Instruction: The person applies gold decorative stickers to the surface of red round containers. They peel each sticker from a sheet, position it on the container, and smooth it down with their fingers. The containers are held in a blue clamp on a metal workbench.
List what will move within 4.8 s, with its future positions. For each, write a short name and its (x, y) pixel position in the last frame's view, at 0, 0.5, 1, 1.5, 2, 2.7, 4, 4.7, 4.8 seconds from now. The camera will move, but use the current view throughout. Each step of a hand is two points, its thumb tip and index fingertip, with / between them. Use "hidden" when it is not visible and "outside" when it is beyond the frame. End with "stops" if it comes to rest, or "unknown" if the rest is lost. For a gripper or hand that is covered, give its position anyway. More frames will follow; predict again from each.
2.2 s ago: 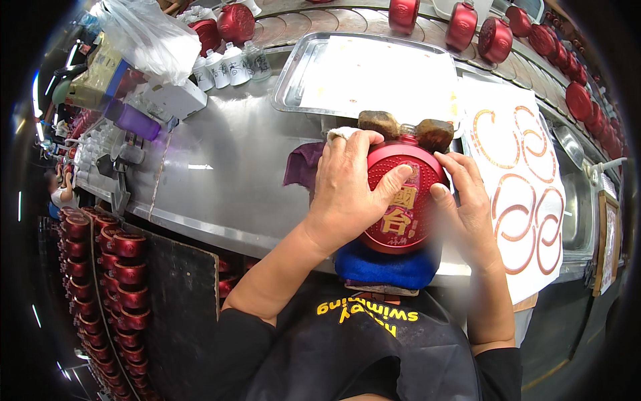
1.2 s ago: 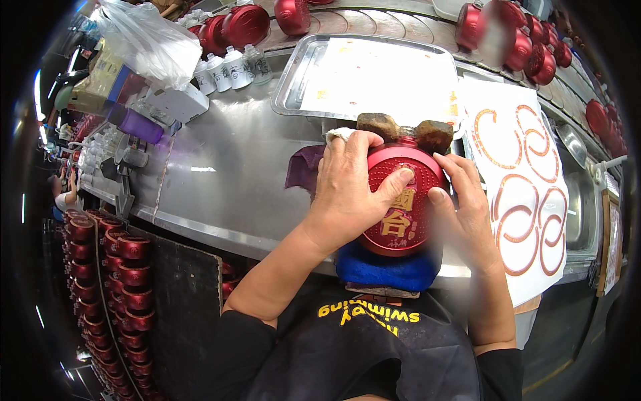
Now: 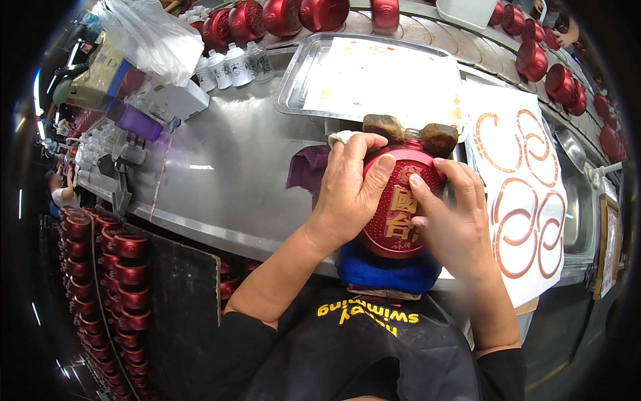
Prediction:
green plastic scraper: hidden (461, 191) (452, 185) (444, 188) (444, 187) (454, 224) (448, 184) hidden hidden
left hand: (395, 160)/(380, 142) (398, 164)/(381, 139) (399, 176)/(408, 159) (409, 189)/(414, 168) (401, 220)/(372, 152) (380, 199)/(359, 153) (402, 224)/(361, 156) (400, 216)/(363, 155) (393, 201)/(362, 151)
right hand: (418, 218)/(413, 179) (461, 174)/(455, 157) (446, 176)/(437, 158) (436, 186)/(435, 175) (427, 178)/(432, 174) (502, 123)/(504, 121) (430, 177)/(435, 171) (446, 183)/(438, 159) (437, 203)/(428, 170)

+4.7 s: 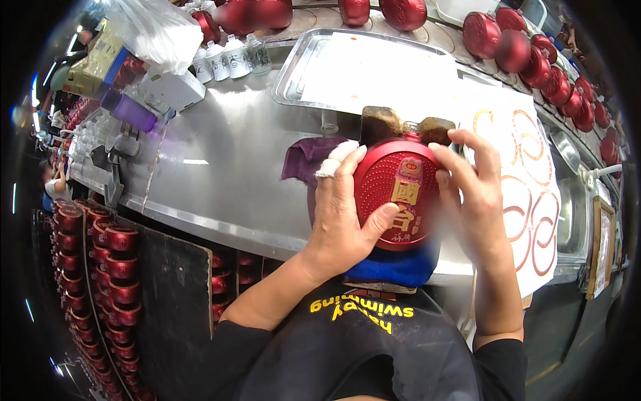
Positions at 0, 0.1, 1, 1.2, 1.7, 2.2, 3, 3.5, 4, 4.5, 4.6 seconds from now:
green plastic scraper: hidden hidden hidden hidden (408, 248) (446, 153) (428, 157) (463, 225) (464, 222) hidden hidden
purple cloth: (306, 160) (306, 160) (306, 160) (306, 160) (306, 160) (306, 160) (306, 160) (306, 160) (306, 160) (325, 156) (363, 145)
left hand: (397, 208)/(361, 146) (391, 193)/(360, 142) (396, 218)/(358, 145) (396, 217)/(359, 143) (394, 212)/(359, 140) (380, 276)/(393, 229) (379, 269)/(394, 242) (396, 270)/(419, 235) (374, 166)/(387, 129) (314, 159)/(310, 152) (344, 171)/(340, 155)
right hand: (443, 176)/(436, 151) (434, 196)/(426, 162) (427, 232)/(434, 189) (435, 229)/(439, 191) (420, 266)/(415, 255) (440, 163)/(444, 146) (410, 169)/(411, 155) (455, 228)/(461, 219) (462, 228)/(465, 219) (411, 247)/(448, 196) (409, 246)/(447, 194)

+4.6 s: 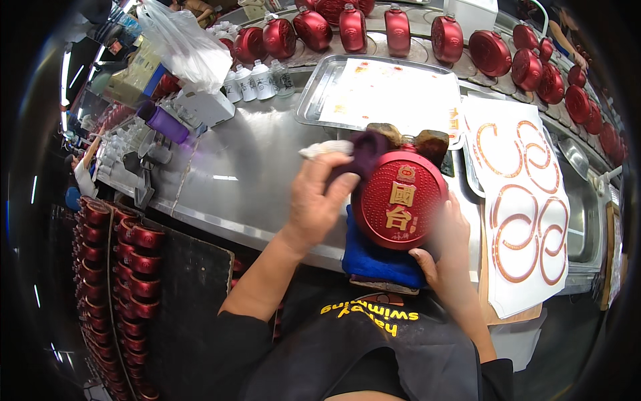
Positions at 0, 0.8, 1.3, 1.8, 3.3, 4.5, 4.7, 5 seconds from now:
purple cloth: (365, 155) (371, 200) (327, 205) stops
left hand: (351, 179)/(349, 166) (365, 222)/(365, 211) (414, 176)/(386, 149) (407, 167)/(387, 147) (402, 256)/(404, 214) (342, 235)/(328, 199) (340, 230)/(328, 193) (338, 233)/(331, 200)

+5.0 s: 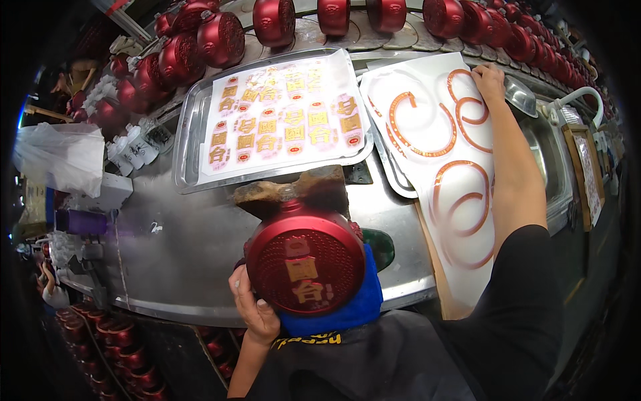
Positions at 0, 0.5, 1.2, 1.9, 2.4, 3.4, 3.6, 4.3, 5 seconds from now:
curved gold strip sticker: (464, 71) (473, 73) (350, 391) (309, 305) (284, 248) (284, 249) (300, 249) (304, 217) (289, 221)
left hand: (264, 301)/(246, 263) (259, 296)/(246, 262) (326, 279)/(313, 210) (299, 294)/(325, 279) (272, 229)/(261, 233) (274, 229)/(261, 225) (278, 242)/(264, 235) (278, 216)/(266, 213) (272, 219)/(261, 220)
right hand: (471, 72)/(474, 69) (476, 76)/(480, 74) (454, 191)/(460, 192) (357, 268)/(346, 272) (329, 218)/(344, 212) (350, 210)/(365, 206) (355, 216)/(371, 215) (370, 211)/(346, 190) (358, 229)/(309, 209)

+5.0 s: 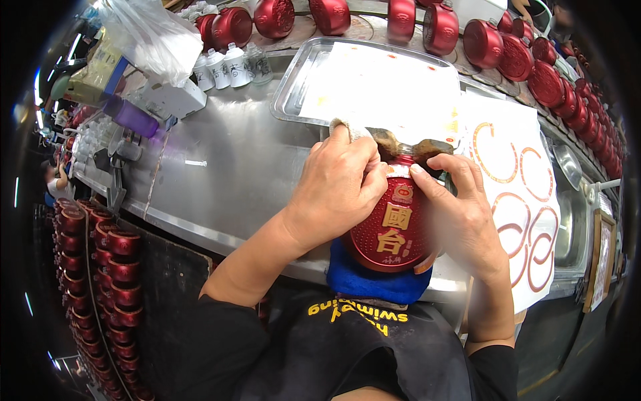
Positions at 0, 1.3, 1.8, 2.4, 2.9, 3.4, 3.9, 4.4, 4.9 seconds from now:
curved gold strip sticker: (405, 171) (405, 171) (391, 172) (380, 175) (380, 175) (379, 176) (379, 175) (382, 175) (384, 173)
left hand: (380, 168)/(369, 165) (385, 169)/(370, 166) (362, 185)/(347, 194) (351, 198)/(344, 205) (353, 219)/(345, 227) (356, 229)/(347, 232) (356, 237)/(353, 245) (355, 206)/(342, 185) (357, 215)/(350, 177)
right hand: (441, 207)/(416, 172) (425, 203)/(416, 169) (419, 200)/(410, 170) (411, 204)/(393, 170) stops

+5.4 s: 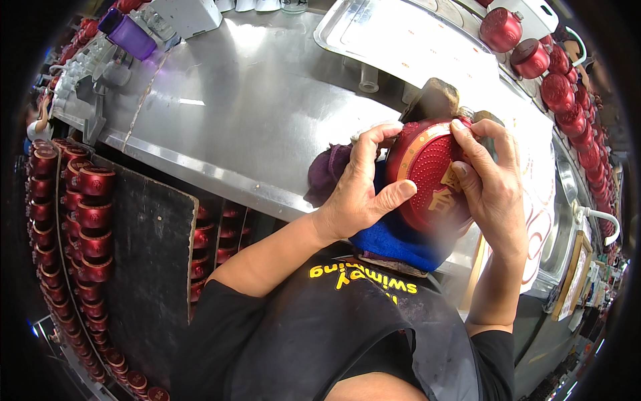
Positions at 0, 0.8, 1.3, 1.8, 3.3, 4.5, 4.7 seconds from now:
curved gold strip sticker: (436, 130) (439, 130) (465, 139) (475, 155) (474, 189) (455, 131) (455, 131)
left hand: (414, 190)/(394, 129) (403, 170)/(399, 119) (447, 181)/(453, 127) (460, 191)/(472, 139) (463, 219)/(483, 170) (430, 230)/(430, 220) (431, 233)/(428, 225)
right hand: (459, 165)/(457, 127) (459, 169)/(459, 128) (470, 185)/(479, 150) (475, 194)/(486, 171) (467, 215)/(466, 214) (469, 228)/(477, 193) (465, 227)/(473, 191)

